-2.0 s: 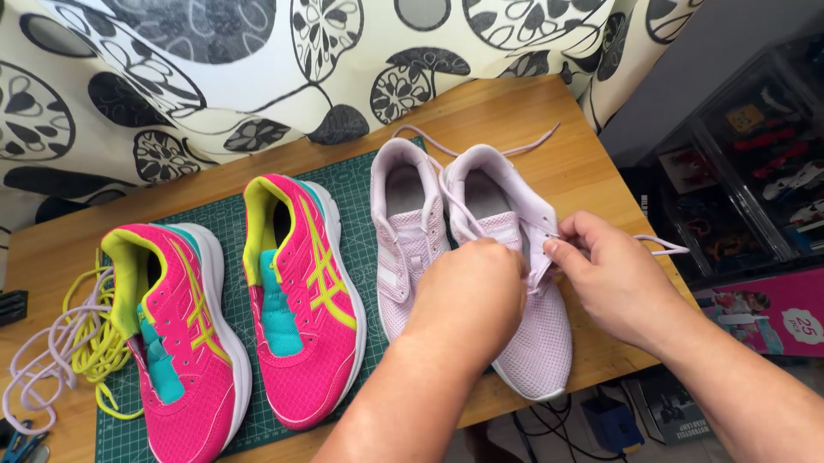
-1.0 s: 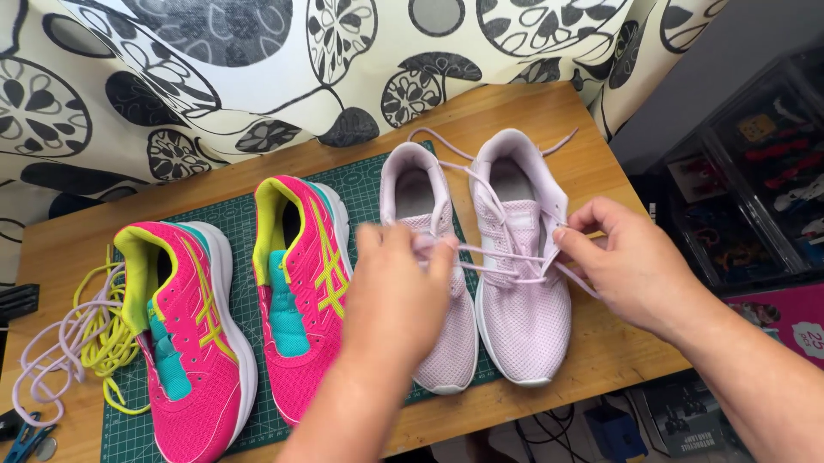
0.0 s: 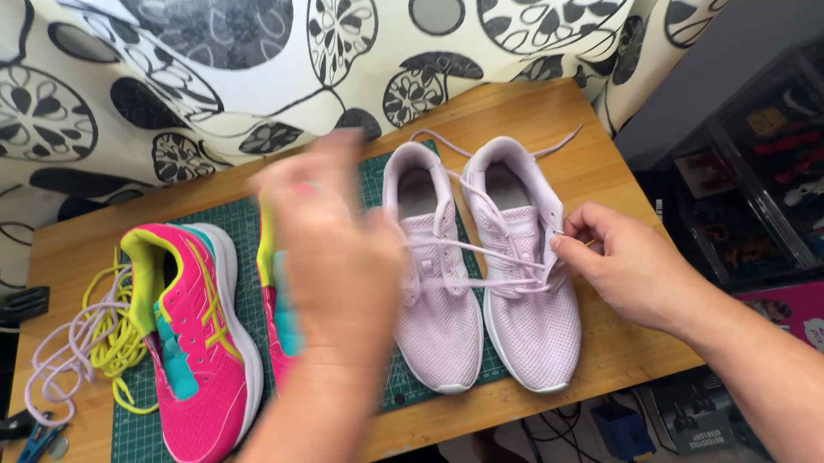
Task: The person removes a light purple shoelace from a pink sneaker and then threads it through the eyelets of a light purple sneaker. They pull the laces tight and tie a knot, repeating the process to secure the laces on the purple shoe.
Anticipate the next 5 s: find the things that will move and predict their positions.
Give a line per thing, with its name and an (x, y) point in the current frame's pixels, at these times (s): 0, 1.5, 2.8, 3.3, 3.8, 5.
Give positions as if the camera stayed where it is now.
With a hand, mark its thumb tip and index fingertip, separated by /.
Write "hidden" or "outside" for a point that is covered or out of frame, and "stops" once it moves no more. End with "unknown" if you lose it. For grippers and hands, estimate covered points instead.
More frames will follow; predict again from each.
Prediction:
light purple shoelace: (474, 255) (471, 205) (486, 213) (509, 261) (535, 296) (551, 308)
left hand: (373, 223)/(349, 162) (523, 268)/(519, 270) (519, 244)/(492, 233) (468, 259)/(470, 240) (533, 325)/(537, 316) (533, 264)/(526, 260)
right hand: (549, 244)/(563, 253) (566, 262)/(553, 274) (526, 246)/(553, 281) (555, 234)/(559, 263) (519, 258)/(537, 275) (554, 268)/(556, 275)

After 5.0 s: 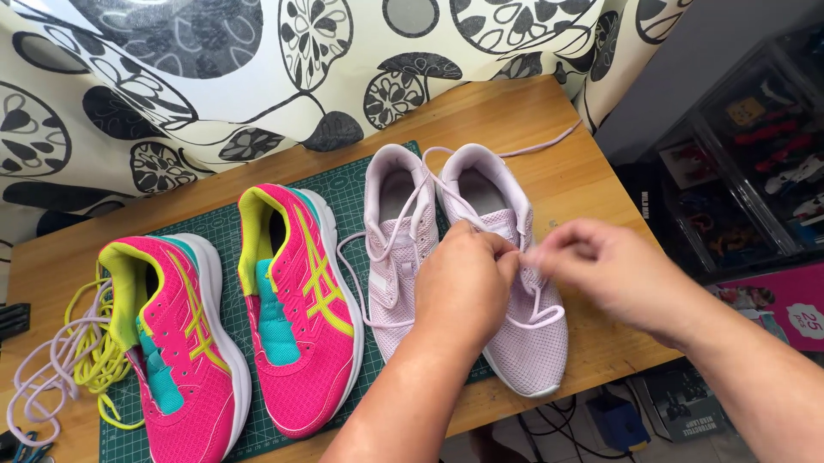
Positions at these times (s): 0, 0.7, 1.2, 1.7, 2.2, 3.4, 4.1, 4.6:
light purple shoelace: (537, 302) (633, 263) (538, 332) (631, 233) (532, 287) (538, 283) (553, 272) (555, 275)
left hand: (518, 259)/(511, 256) (500, 259)/(497, 255) (508, 257)/(504, 256) (498, 264)/(488, 258) (501, 264)/(493, 260) (531, 292)/(525, 283) (553, 278)/(530, 275) (554, 286)/(533, 278)
right hand: (539, 263)/(542, 270) (646, 235)/(631, 240) (539, 283)/(526, 230) (673, 196)/(673, 203) (539, 270)/(552, 263) (550, 289)/(552, 277) (567, 262)/(557, 276) (557, 277)/(554, 289)

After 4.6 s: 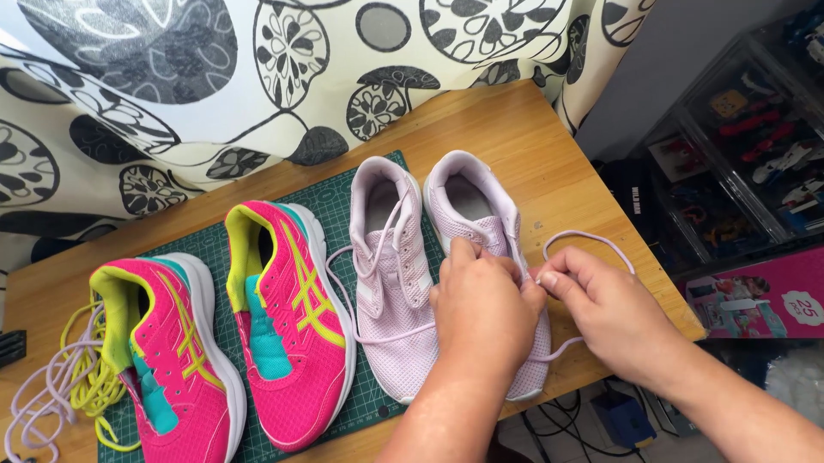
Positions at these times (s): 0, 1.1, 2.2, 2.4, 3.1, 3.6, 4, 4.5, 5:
light purple shoelace: (541, 277) (526, 282) (517, 292) (520, 297) (533, 295) (527, 305) (580, 272) (500, 342) (488, 318)
left hand: (540, 287)/(519, 280) (534, 297)/(518, 291) (514, 308)/(503, 295) (507, 309)/(505, 299) (513, 306)/(520, 298) (497, 307)/(503, 288) (479, 291)/(493, 278) (477, 270)/(467, 264) (496, 326)/(482, 329)
right hand: (544, 278)/(542, 290) (534, 271)/(534, 279) (528, 295)/(527, 281) (525, 300)/(520, 286) (537, 296)/(522, 283) (574, 246)/(543, 237) (497, 343)/(517, 322) (527, 380)/(513, 368) (529, 330)/(507, 264)

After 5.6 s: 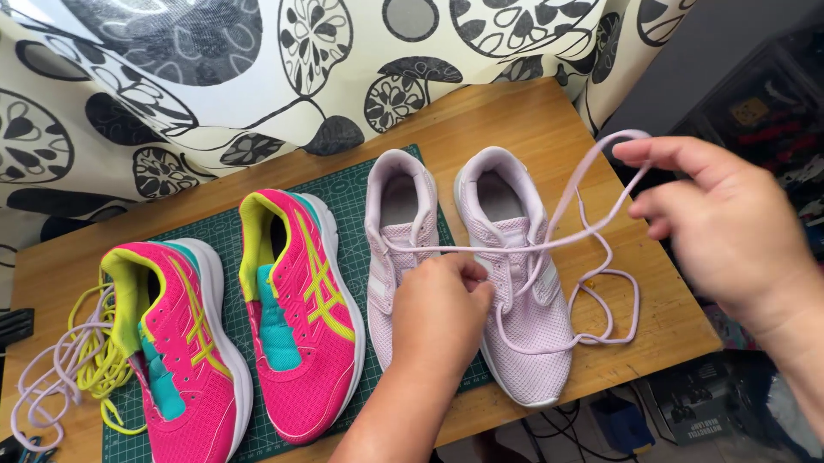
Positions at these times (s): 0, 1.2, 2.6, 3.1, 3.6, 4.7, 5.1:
light purple sneaker: (515, 273) (509, 271) (519, 268) (521, 264) (506, 256) (514, 260) (517, 266)
light purple shoelace: (573, 235) (487, 321) (474, 317) (440, 311) (486, 305) (499, 316) (494, 322)
left hand: (495, 288)/(483, 281) (468, 312)/(461, 291) (454, 302)/(435, 262) (389, 303)/(383, 301) (474, 294)/(477, 287) (490, 294)/(482, 300) (480, 311)/(473, 312)
right hand: (644, 194)/(623, 154) (515, 270)/(527, 237) (509, 275)/(540, 192) (517, 265)/(547, 193) (504, 293)/(511, 269) (507, 298)/(505, 294) (500, 300)/(498, 304)

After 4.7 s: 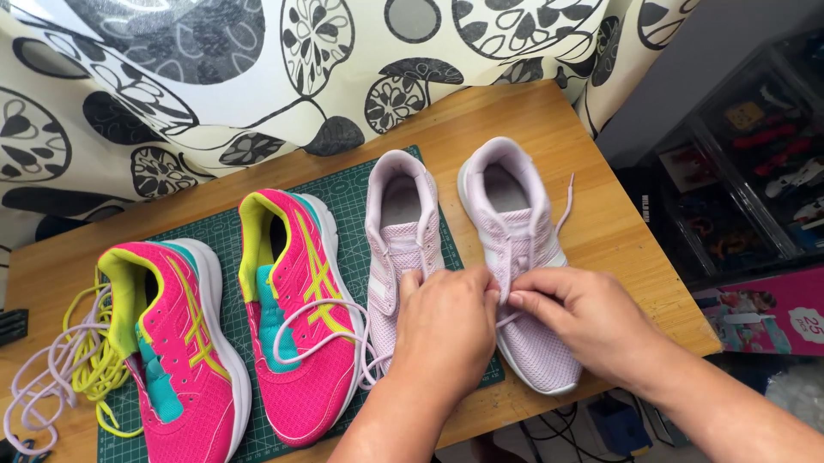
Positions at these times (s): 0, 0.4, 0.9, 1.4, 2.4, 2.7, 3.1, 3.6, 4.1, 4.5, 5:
light purple shoelace: (505, 316) (500, 323) (493, 325) (551, 337) outside (115, 330) (111, 356) (66, 364) (51, 377) stops
left hand: (495, 294)/(487, 301) (485, 312)/(478, 313) (403, 260)/(399, 264) (517, 346)/(497, 350) outside (83, 350)/(33, 297) (142, 383)/(136, 364) (36, 397)/(37, 351) (74, 429)/(88, 393) (104, 439)/(110, 404) (276, 397)/(196, 345)
right hand: (512, 299)/(509, 295) (505, 301)/(502, 305) (584, 283)/(570, 265) (603, 349)/(598, 342) (169, 368)/(184, 325) (197, 382)/(215, 332) (172, 371)/(198, 352) (92, 434)/(132, 375) outside/(135, 428) outside/(190, 427) (387, 398)/(364, 322)

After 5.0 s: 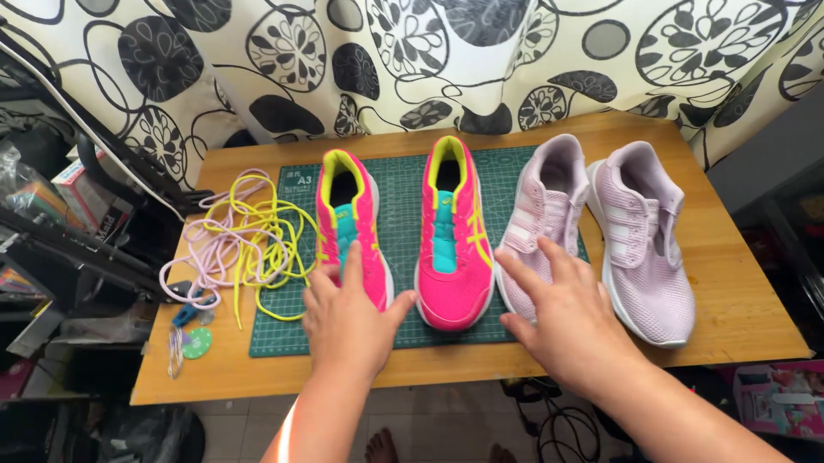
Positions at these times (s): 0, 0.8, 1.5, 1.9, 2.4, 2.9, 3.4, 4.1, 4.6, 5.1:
light purple sneaker: (641, 244) (641, 244) (639, 228) (635, 278) stops
light purple shoelace: (212, 251) (212, 251) (212, 251) (212, 251) (220, 244) (225, 167) (226, 199) (430, 98) (784, 117) (767, 175)
left hand: (409, 303)/(351, 245) (539, 336)/(526, 256) (548, 322)/(553, 268) (351, 240)/(348, 215) (276, 290)/(276, 281) (194, 169)/(212, 160) (212, 216)/(155, 154) (429, 111)/(444, 122) (784, 75)/(783, 91) (729, 205)/(711, 153)
right hand: (507, 322)/(502, 253) (586, 296)/(609, 234) (612, 287)/(651, 231) (441, 228)/(445, 202) (292, 269)/(285, 262) (247, 262)/(246, 262) (313, 196)/(306, 214) (474, 165)/(487, 122) (737, 183)/(692, 212) (763, 194)/(743, 208)

